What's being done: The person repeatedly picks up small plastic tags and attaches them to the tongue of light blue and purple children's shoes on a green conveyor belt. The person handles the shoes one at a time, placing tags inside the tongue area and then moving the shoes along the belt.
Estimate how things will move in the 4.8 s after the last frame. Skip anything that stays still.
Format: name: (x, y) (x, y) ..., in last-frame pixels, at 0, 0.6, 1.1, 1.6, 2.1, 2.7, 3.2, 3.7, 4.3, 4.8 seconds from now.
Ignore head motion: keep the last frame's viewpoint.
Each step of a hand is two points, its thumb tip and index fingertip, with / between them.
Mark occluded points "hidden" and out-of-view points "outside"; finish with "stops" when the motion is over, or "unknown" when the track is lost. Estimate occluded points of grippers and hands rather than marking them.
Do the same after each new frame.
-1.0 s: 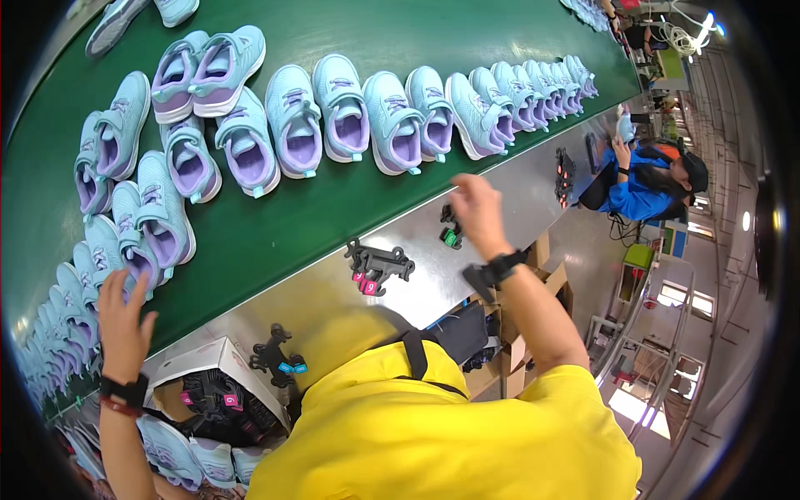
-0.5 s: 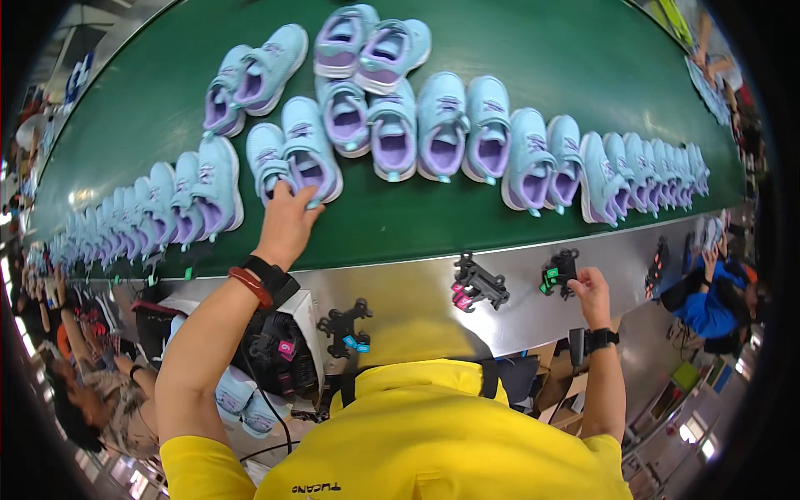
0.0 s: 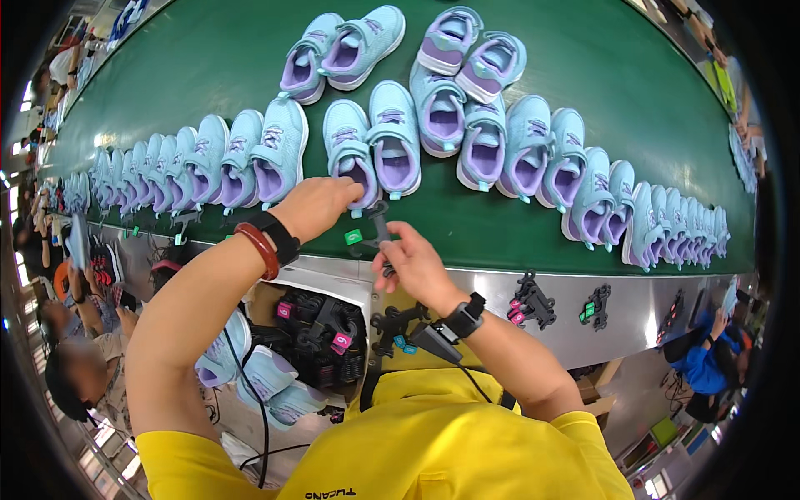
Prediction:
light blue and purple shoe: (349, 152) (347, 147) (336, 154) (333, 159) (322, 147) (336, 164) stops
light blue and purple shoe: (394, 140) (394, 140) (392, 141) (387, 140) (404, 144) (385, 154) stops
light blue and purple shoe: (309, 59) (309, 59) (309, 59) (309, 59) (309, 59) (309, 59) (290, 61) (290, 56) (286, 56) (282, 63)
light blue and purple shoe: (362, 47) (362, 47) (362, 47) (362, 47) (362, 47) (362, 47) (362, 47) (362, 47) (362, 47) (350, 31)
black plastic hanger with green tag: (372, 235) (361, 240) (364, 213) (365, 217) (389, 223) (402, 223) (405, 230) stops
black plastic hanger with green tag: hidden hidden hidden hidden hidden (609, 300) (440, 148) (305, 117) (292, 115) (310, 83)
left hand: (342, 207)/(351, 197) (353, 231)/(374, 200) (331, 227)/(355, 209) (336, 227)/(352, 213) (311, 230)/(341, 211) (353, 241)/(383, 205) (255, 108)/(268, 92) (286, 100)/(294, 86) (281, 105)/(299, 77) (286, 102)/(297, 93)
right hand: (384, 246)/(378, 239) (381, 233)/(373, 234) (411, 208)/(412, 197) (403, 197)/(405, 198) (415, 217)/(422, 205) (610, 316)/(619, 309) (450, 155)/(446, 151) (307, 117)/(307, 126) (300, 111)/(295, 127) (344, 79)/(352, 60)

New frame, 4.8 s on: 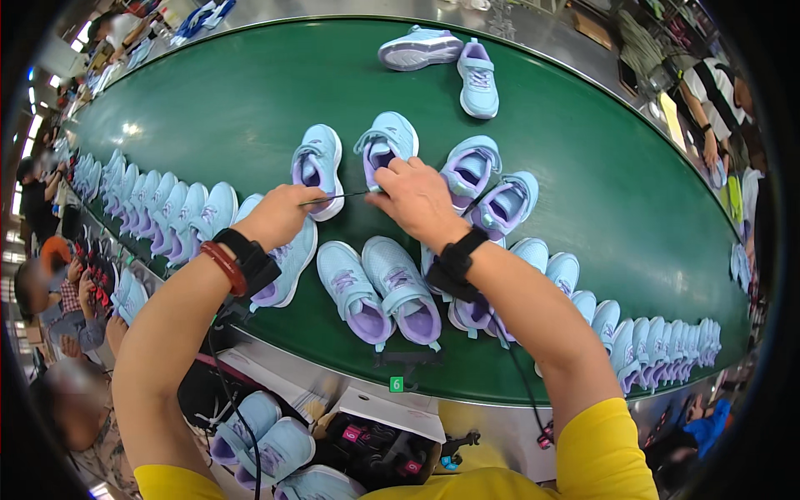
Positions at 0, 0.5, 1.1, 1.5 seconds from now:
light blue and purple shoe: (318, 169) (324, 174) (338, 156) (354, 170)
light blue and purple shoe: (389, 150) (402, 153) (388, 154) (380, 177)
black plastic hanger with green tag: (340, 196) (350, 200) (333, 215) hidden
left hand: (312, 208)/(325, 200) (326, 210)/(336, 204) (326, 210)/(355, 198) (315, 233)/(338, 224)
right hand: (373, 202)/(385, 185) (388, 206)/(394, 193) (430, 207)/(432, 198) (623, 403)/(626, 404)

